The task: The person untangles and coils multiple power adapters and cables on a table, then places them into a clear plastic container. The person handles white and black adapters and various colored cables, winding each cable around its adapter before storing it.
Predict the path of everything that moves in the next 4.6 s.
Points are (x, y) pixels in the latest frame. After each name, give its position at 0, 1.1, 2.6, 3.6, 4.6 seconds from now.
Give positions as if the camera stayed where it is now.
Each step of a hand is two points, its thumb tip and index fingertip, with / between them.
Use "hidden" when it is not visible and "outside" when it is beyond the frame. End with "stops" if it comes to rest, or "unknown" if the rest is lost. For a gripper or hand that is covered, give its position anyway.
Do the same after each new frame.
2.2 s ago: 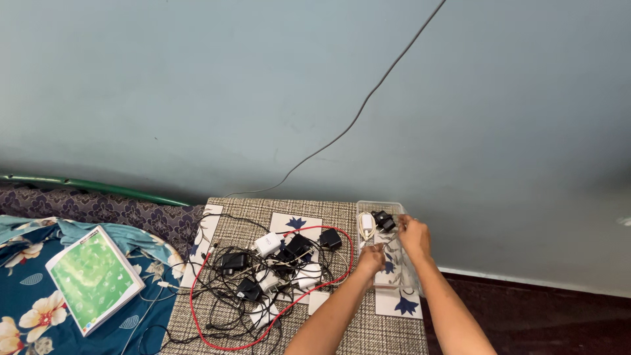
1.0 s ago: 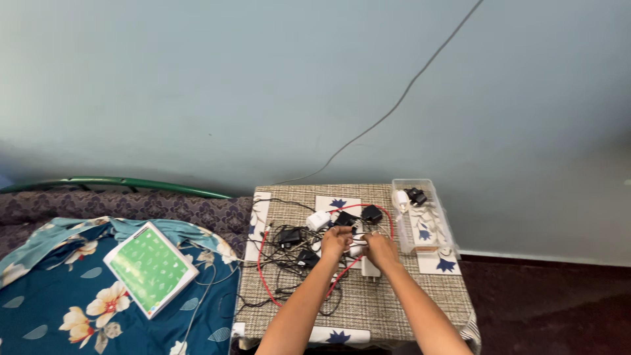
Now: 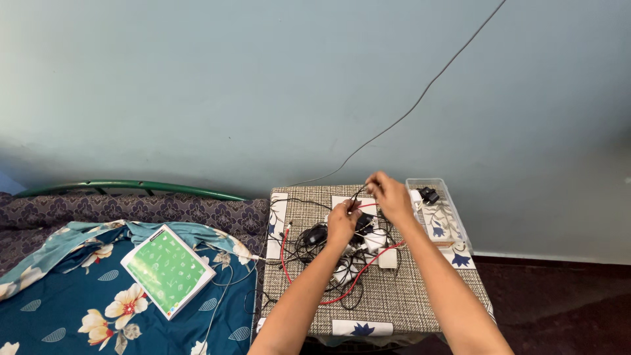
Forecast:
black power adapter with black cable: (317, 235) (352, 187) (374, 163) (368, 166) (389, 167)
left hand: (359, 211)/(356, 204) (356, 179)/(360, 181) (318, 184)/(317, 184) (321, 129)/(354, 139) (346, 186)/(348, 184)
right hand: (369, 184)/(370, 181) (411, 140)/(406, 140) (446, 136)/(452, 134) (420, 157)/(431, 162) (441, 117)/(413, 136)

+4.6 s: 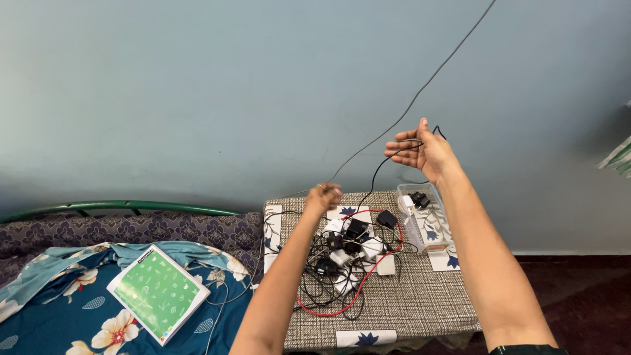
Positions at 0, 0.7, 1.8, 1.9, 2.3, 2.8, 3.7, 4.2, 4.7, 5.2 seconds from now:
black power adapter with black cable: (380, 168) (329, 234) (334, 199) (342, 199) (360, 199) (392, 199) (388, 186) (382, 177) (379, 182) (365, 182)
left hand: (336, 190)/(338, 188) (328, 239)/(332, 231) (335, 204)/(334, 187) (341, 202)/(342, 185) (359, 195)/(353, 183) (388, 194)/(383, 182) (387, 187)/(375, 174) (381, 179)/(368, 165) (376, 182)/(363, 170) (366, 182)/(354, 170)
right hand: (426, 117)/(400, 137) (387, 122)/(365, 146) (366, 194)/(376, 157) (357, 189)/(357, 166) (385, 196)/(393, 197) (398, 176)/(396, 182) (386, 178)/(389, 181) (384, 188)/(382, 194) (383, 194)/(377, 199) (371, 202)/(378, 200)

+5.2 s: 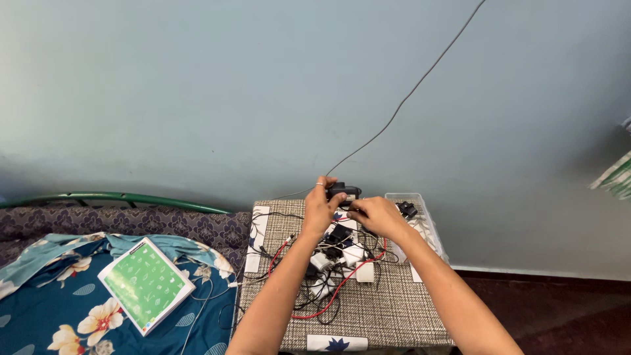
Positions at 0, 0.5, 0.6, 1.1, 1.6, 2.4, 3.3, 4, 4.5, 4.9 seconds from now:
black power adapter with black cable: (344, 194) (354, 216) (353, 215) (346, 196) (346, 192) (345, 192) (332, 204) (348, 214) (346, 200) (347, 192)
left hand: (344, 194)/(334, 181) (348, 219)/(346, 199) (346, 220)/(345, 198) (341, 203)/(333, 184) (341, 197)/(334, 183) (341, 198)/(333, 186) (340, 215)/(334, 188) (342, 218)/(340, 196) (338, 204)/(336, 188) (339, 198)/(334, 187)
right hand: (348, 215)/(356, 213) (354, 201)/(360, 192) (353, 200)/(360, 194) (356, 202)/(353, 195) (345, 207)/(351, 202) (346, 210)/(350, 211) (345, 219)/(350, 213) (352, 199)/(353, 197) (363, 200)/(354, 193) (354, 203)/(355, 206)

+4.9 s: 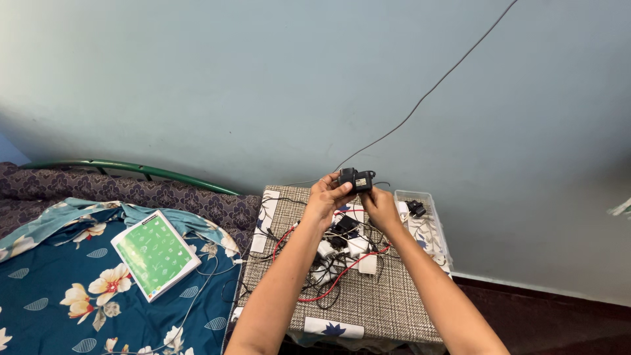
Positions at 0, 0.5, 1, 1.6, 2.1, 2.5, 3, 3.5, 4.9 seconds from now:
black power adapter with black cable: (356, 180) (347, 175) (340, 186) (352, 205) (359, 193) (358, 184) (351, 184) (344, 199) (341, 192)
left hand: (348, 184)/(343, 174) (341, 178)/(334, 168) (344, 192)/(337, 177) (347, 204)/(344, 193) (349, 193)/(350, 184) (351, 186)/(347, 176) (349, 187)/(339, 176) (347, 204)/(342, 189) (329, 193)/(329, 186)
right hand: (362, 191)/(363, 195) (348, 197)/(353, 201) (346, 208)/(354, 205) (362, 192)/(364, 189) (376, 192)/(365, 182) (363, 196)/(368, 199) (349, 208)/(349, 206) (354, 212)/(360, 206) (350, 198)/(348, 190)

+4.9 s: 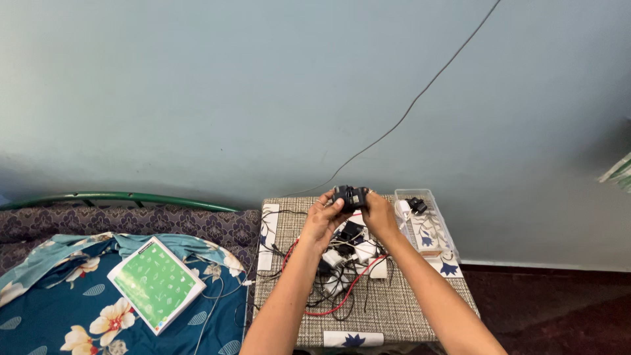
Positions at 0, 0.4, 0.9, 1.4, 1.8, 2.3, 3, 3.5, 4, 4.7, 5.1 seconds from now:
black power adapter with black cable: (351, 197) (344, 191) (342, 196) (342, 206) (345, 207) (346, 198) (340, 194) (326, 190) (334, 202) (350, 208) (351, 204)
left hand: (340, 200)/(338, 192) (337, 194)/(330, 185) (341, 197)/(331, 185) (341, 207)/(336, 194) (337, 206)/(337, 196) (339, 200)/(337, 187) (335, 195)/(327, 183) (325, 192)/(314, 182) (338, 207)/(330, 192) (342, 209)/(341, 196) (343, 209)/(343, 191)
right hand: (361, 202)/(358, 195) (351, 210)/(355, 210) (348, 217)/(357, 213) (352, 206)/(358, 198) (353, 195)/(352, 191) (362, 201)/(355, 193) (351, 213)/(351, 210) (342, 217)/(348, 214) (349, 211)/(354, 205) (356, 196)/(356, 196) (361, 193)/(354, 189)

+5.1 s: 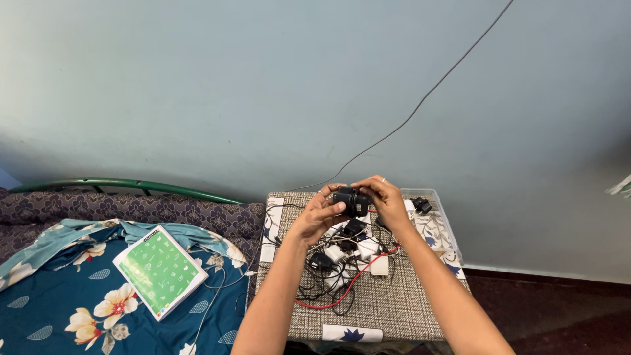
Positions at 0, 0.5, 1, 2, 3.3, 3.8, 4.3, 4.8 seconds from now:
black power adapter with black cable: (352, 201) (341, 185) (341, 186) (345, 188) (346, 194) (349, 208) (356, 214) (360, 204)
left hand: (343, 206)/(344, 188) (333, 188)/(335, 171) (334, 187)/(334, 172) (341, 186)/(341, 174) (342, 188)/(343, 184) (351, 195)/(354, 195) (360, 209)/(363, 203) (353, 200)/(355, 192)
right hand: (363, 190)/(355, 186) (356, 196)/(356, 188) (353, 199)/(354, 188) (359, 194)/(364, 188) (350, 199)/(361, 176) (355, 205)/(357, 195) (360, 196)/(362, 199) (360, 181)/(363, 186)

